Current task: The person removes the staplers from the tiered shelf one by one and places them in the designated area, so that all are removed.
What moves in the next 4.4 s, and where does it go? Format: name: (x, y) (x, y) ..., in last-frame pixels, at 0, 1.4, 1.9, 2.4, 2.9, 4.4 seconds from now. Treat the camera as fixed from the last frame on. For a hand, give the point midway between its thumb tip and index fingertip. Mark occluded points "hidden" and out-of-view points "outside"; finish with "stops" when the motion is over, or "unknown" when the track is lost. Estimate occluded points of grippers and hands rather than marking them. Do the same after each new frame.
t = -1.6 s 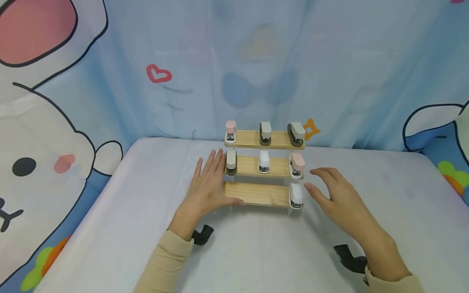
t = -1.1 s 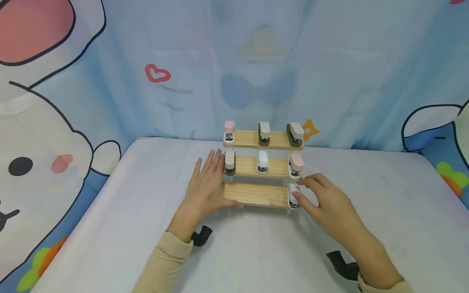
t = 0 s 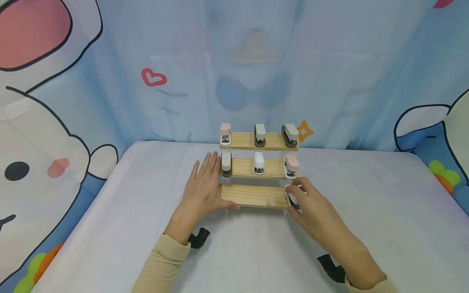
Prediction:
white mini stapler: (292, 199) (328, 183) (332, 185) (335, 184) (336, 185) hidden
right hand: (298, 199) (331, 182) (335, 183) (339, 183) (342, 184) (332, 174)

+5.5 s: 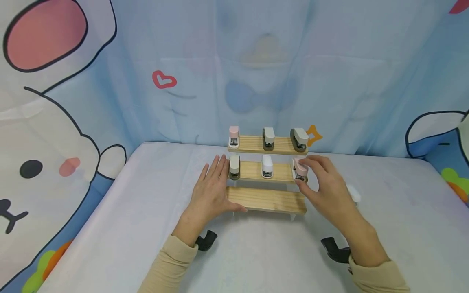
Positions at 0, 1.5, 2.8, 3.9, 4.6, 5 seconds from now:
pink mini stapler: (300, 169) (302, 174) (317, 173) (344, 177) (366, 177) (373, 181)
right hand: (310, 172) (311, 173) (323, 171) (347, 174) (370, 175) (375, 178)

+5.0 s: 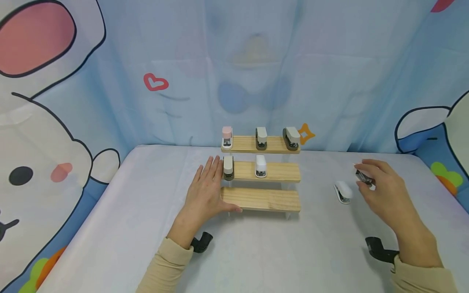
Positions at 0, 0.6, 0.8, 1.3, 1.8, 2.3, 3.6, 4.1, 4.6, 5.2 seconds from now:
pink mini stapler: (364, 177) (367, 184) (366, 186) (364, 190) (361, 192) (362, 193) hidden (363, 191) stops
right hand: (366, 175) (368, 180) (368, 182) (369, 187) (369, 186) (369, 184) (332, 170) (310, 171) (292, 169) (276, 169)

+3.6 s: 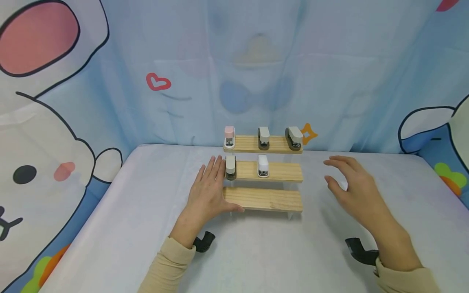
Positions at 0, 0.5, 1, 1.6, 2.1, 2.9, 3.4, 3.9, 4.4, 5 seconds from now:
white mini stapler: (263, 166) (263, 166) (263, 166) (263, 166) (263, 167) (266, 169) (268, 170) (273, 170) (280, 170) (292, 173)
right hand: (335, 170) (312, 171) (294, 169) (279, 169) (273, 170) (276, 170) (276, 170) (281, 169) (288, 169) (298, 171)

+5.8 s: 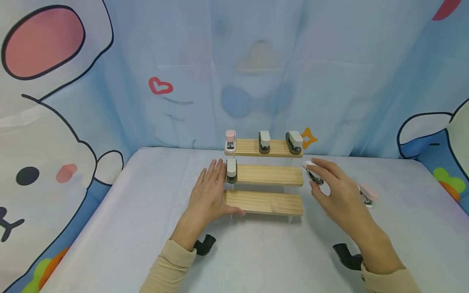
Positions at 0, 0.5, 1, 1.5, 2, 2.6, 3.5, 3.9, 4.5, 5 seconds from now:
white mini stapler: (314, 174) (332, 175) (352, 178) (371, 179) (387, 185) (397, 192) (390, 198) stops
right hand: (320, 174) (338, 175) (357, 177) (373, 180) (391, 185) (398, 190) (397, 196) (400, 195) (393, 182) (374, 173)

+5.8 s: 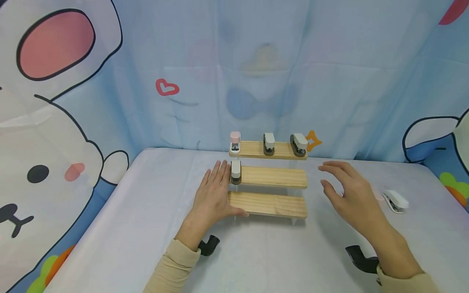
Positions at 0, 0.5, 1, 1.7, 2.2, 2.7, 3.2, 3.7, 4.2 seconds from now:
gray mini stapler: (236, 172) (236, 172) (236, 172) (236, 172) (239, 174) (244, 174) (256, 174) (269, 176) (284, 178)
right hand: (331, 175) (302, 175) (275, 176) (248, 174) (248, 176) (255, 173) (266, 173) (278, 174) (293, 177)

